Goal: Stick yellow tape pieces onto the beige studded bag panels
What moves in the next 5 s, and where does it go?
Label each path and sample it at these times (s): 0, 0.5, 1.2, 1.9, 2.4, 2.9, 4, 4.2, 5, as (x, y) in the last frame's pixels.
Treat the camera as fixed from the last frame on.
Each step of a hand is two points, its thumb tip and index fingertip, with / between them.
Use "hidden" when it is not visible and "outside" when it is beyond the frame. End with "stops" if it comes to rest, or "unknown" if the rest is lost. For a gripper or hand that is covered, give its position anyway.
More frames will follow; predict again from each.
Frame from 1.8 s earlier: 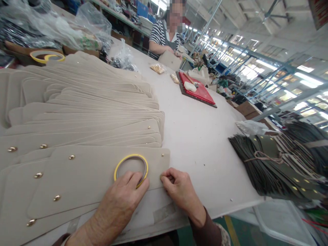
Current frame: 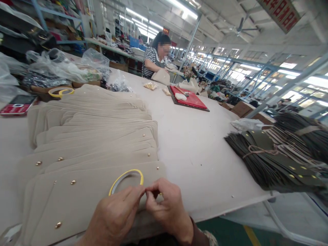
yellow tape roll: (126, 186) (133, 178) (132, 178) (123, 184) (120, 188) (118, 176) (118, 177) (117, 178) (115, 174)
beige studded bag panel: (105, 197) (105, 197) (105, 197) (105, 197) (105, 197) (105, 197) (99, 220) (96, 223) (89, 220)
left hand: (137, 196)/(145, 195) (141, 189)/(147, 190) (140, 191)/(147, 191) (134, 196)/(135, 176) (131, 197)/(139, 195) (131, 183)/(135, 184) (132, 183)/(133, 188) (130, 184)/(132, 189) (128, 183)/(131, 169)
right hand: (150, 191)/(146, 196) (158, 167)/(158, 172) (159, 168)/(157, 172) (147, 188)/(142, 183) (145, 193)/(140, 199) (155, 168)/(153, 170) (152, 179)/(151, 182) (150, 176)/(148, 180) (136, 179)/(128, 180)

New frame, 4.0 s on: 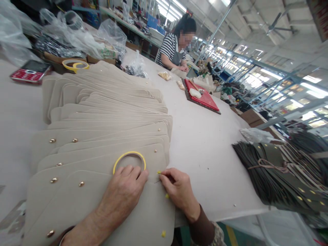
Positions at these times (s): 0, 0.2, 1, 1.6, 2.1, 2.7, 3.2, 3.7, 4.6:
yellow tape roll: (129, 167) (128, 168) (131, 167) (135, 167) (134, 166) (132, 165) (135, 159) (138, 162) (132, 160)
beige studded bag panel: (112, 210) (109, 214) (103, 209) stops
beige studded bag panel: (95, 172) (95, 172) (95, 172) (95, 172) (105, 172) (107, 169) stops
left hand: (143, 176)/(143, 181) (141, 177)/(142, 182) (144, 178)/(147, 164) (143, 182)/(148, 183) (141, 179)/(145, 183) (142, 177)/(146, 182) (143, 171)/(152, 161) (145, 178)/(151, 170) (143, 171)/(146, 174)
right hand: (162, 175)/(161, 177) (160, 172)/(157, 175) (151, 175)/(144, 175) (158, 167)/(157, 170) (160, 161)/(157, 164) (159, 160)/(157, 163) (162, 173)/(159, 174) (156, 175)/(150, 179) (163, 167)/(161, 169)

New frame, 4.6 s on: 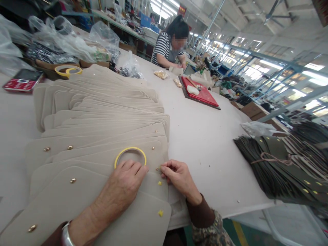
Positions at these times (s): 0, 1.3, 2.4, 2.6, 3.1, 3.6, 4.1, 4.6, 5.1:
yellow tape roll: (130, 163) (126, 161) (131, 159) (132, 158) (131, 157) (131, 157) (132, 156) (136, 158) (138, 155)
left hand: (142, 173)/(145, 176) (140, 171)/(145, 169) (141, 173)/(145, 175) (142, 171)/(145, 173) (138, 169)/(143, 173) (139, 169)/(142, 173) (142, 168)/(150, 160) (145, 172)/(149, 166) (149, 170)/(151, 171)
right hand: (162, 167)/(161, 170) (158, 171)/(158, 175) (153, 166)/(153, 168) (159, 159)/(159, 161) (157, 159)/(154, 159) (158, 160)/(155, 163) (160, 166)/(157, 167) (156, 169)/(150, 173) (167, 160)/(167, 163)

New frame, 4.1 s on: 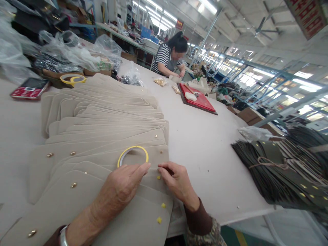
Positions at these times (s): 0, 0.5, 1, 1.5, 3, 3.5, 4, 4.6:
yellow tape roll: (133, 161) (136, 163) (139, 160) (140, 163) (137, 163) hidden hidden (135, 162)
left hand: (142, 173)/(150, 165) (145, 177)/(149, 171) (149, 174)/(151, 176) (149, 175)/(151, 179) (149, 174)/(156, 159) unknown
right hand: (160, 171)/(157, 171) (155, 173)/(150, 178) (166, 165)/(167, 167) (166, 175)/(166, 177) (163, 171)/(159, 169) unknown

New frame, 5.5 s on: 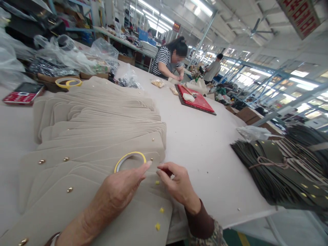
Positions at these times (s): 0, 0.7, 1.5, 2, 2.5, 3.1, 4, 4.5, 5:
yellow tape roll: (130, 167) (128, 169) (123, 170) (124, 171) (124, 172) (133, 166) (127, 160) (131, 163) (126, 168)
beige studded bag panel: (97, 224) (97, 224) (97, 224) (97, 224) (97, 224) (97, 224) (94, 221) (97, 213) (97, 213)
beige studded bag panel: (97, 183) (97, 183) (97, 183) (97, 183) (97, 183) (97, 183) (90, 177) (94, 178) (94, 178)
left hand: (141, 178)/(147, 167) (138, 177)/(143, 179) (133, 180)/(137, 186) (130, 184)/(135, 187) (134, 182)/(137, 186) (144, 177)/(150, 164) (139, 179)/(147, 160) (140, 177)/(148, 161) (138, 179)/(142, 179)
right hand: (159, 174)/(156, 174) (151, 175)/(147, 178) (156, 172)/(155, 175) (156, 180)/(152, 179) (155, 182)/(153, 187) (158, 179)/(155, 179) (158, 196)/(158, 182) (149, 174)/(142, 174) (150, 178)/(144, 182)

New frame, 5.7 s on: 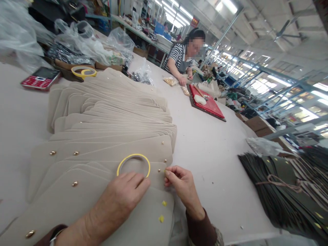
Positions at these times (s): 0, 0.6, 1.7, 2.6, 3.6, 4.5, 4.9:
yellow tape roll: (133, 169) (135, 169) (132, 164) (140, 170) (138, 162) (144, 175) (144, 175)
left hand: (143, 185)/(147, 188) (141, 185)/(144, 188) (136, 182)/(148, 176) (149, 186)/(156, 188) (145, 177)/(150, 180) (145, 191)/(149, 200) (146, 191)/(149, 201)
right hand: (165, 170)/(165, 174) (161, 170)/(158, 175) (162, 182)/(161, 186) (161, 178)/(157, 181) (172, 177)/(171, 177) (167, 187)/(162, 190) (169, 189)/(168, 191)

